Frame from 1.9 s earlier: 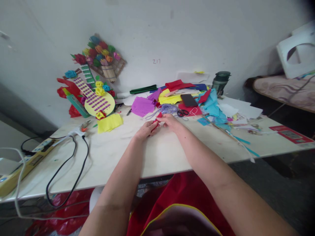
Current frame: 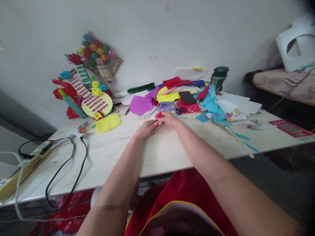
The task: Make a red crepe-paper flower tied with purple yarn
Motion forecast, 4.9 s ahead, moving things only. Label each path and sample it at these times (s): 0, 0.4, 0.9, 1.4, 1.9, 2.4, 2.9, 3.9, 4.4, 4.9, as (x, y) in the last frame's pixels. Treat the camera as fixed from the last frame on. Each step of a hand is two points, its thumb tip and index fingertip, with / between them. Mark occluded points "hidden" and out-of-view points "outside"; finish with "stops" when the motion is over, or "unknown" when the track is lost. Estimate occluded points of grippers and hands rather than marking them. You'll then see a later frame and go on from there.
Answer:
left hand: (160, 122)/(157, 127) (148, 114)/(156, 122) (153, 123)/(154, 117) (156, 126)/(155, 118) (153, 121)/(151, 114) (152, 120)/(154, 116) (152, 123)/(154, 117) (155, 122)/(153, 117) (152, 120)/(151, 119) (152, 121)/(151, 119)
right hand: (156, 119)/(156, 118) (156, 115)/(158, 117) (154, 118)/(157, 119) (156, 116)/(159, 118) (158, 115)/(157, 111) (154, 116)/(155, 116) (155, 117)/(155, 117) (154, 118)/(156, 118) (157, 119)/(154, 116) (154, 120)/(152, 120)

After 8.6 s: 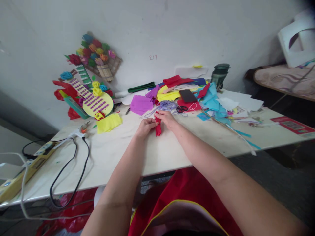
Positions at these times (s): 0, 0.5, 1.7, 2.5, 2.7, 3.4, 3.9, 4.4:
red crepe-paper flower: (158, 123) (155, 120) (149, 117) (149, 117) (150, 117) (150, 117) (151, 117) (153, 118)
left hand: (159, 124)/(157, 124) (156, 119)/(154, 120) (148, 118)/(150, 116) (149, 119)/(150, 117) (150, 119)/(151, 116) (152, 120)/(152, 117) (153, 121)/(153, 117) (154, 122)/(154, 117)
right hand: (154, 114)/(158, 118) (158, 111)/(158, 112) (153, 119)/(152, 117) (156, 122)/(150, 119) (155, 120)/(151, 119) (153, 118)/(150, 120) (153, 119)/(152, 118) (153, 118)/(154, 120)

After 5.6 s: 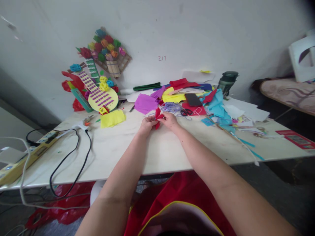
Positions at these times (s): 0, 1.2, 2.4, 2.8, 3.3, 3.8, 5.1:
left hand: (160, 122)/(159, 118) (159, 118)/(159, 122) (162, 120)/(161, 124) (165, 121)/(162, 125) (164, 120)/(162, 123) (165, 122)/(162, 124) (151, 118)/(155, 116)
right hand: (158, 119)/(158, 118) (158, 119)/(161, 115) (159, 115)/(164, 119) (161, 116)/(164, 119) (162, 112)/(166, 117) (162, 111)/(166, 117) (157, 120)/(155, 118)

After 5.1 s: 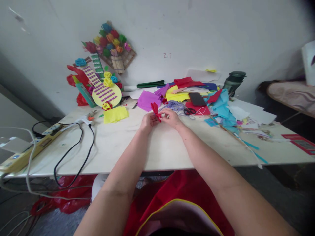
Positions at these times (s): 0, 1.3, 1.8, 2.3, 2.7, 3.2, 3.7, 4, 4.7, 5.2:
red crepe-paper flower: (156, 112) (162, 115) (161, 114) (160, 114) (158, 112) (163, 115) (164, 114) (163, 117) (158, 114) (158, 115)
left hand: (154, 115)/(158, 113) (165, 119)/(165, 118) (163, 117)/(163, 116) (162, 118)/(161, 117) (160, 117)/(160, 115) (149, 111)/(149, 109) (165, 119)/(165, 112) (164, 116)/(163, 114) (157, 111)/(157, 113) (157, 114)/(157, 114)
right hand: (160, 118)/(158, 115) (163, 114)/(166, 118) (161, 115)/(162, 116) (163, 116)/(159, 116) (161, 118)/(157, 117) (167, 110)/(169, 116) (167, 112)/(169, 115) (165, 114)/(168, 116) (162, 117)/(160, 115) (161, 117)/(159, 116)

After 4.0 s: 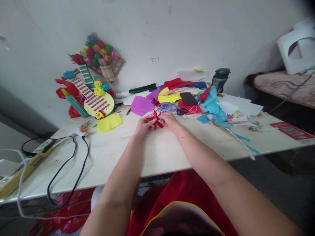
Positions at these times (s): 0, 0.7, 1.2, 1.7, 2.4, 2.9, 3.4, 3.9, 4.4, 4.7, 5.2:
left hand: (156, 120)/(156, 117) (149, 116)/(150, 117) (149, 118)/(150, 118) (148, 116)/(150, 116) (151, 120)/(151, 118) (153, 121)/(153, 118) stops
right hand: (158, 117)/(161, 119) (155, 120)/(153, 119) (154, 120)/(152, 120) (155, 121)/(151, 120) (158, 115)/(157, 114) (156, 117)/(156, 118) (156, 118)/(157, 119) (156, 118)/(157, 120) (156, 119)/(156, 120) (156, 119)/(156, 121) (157, 118)/(157, 115)

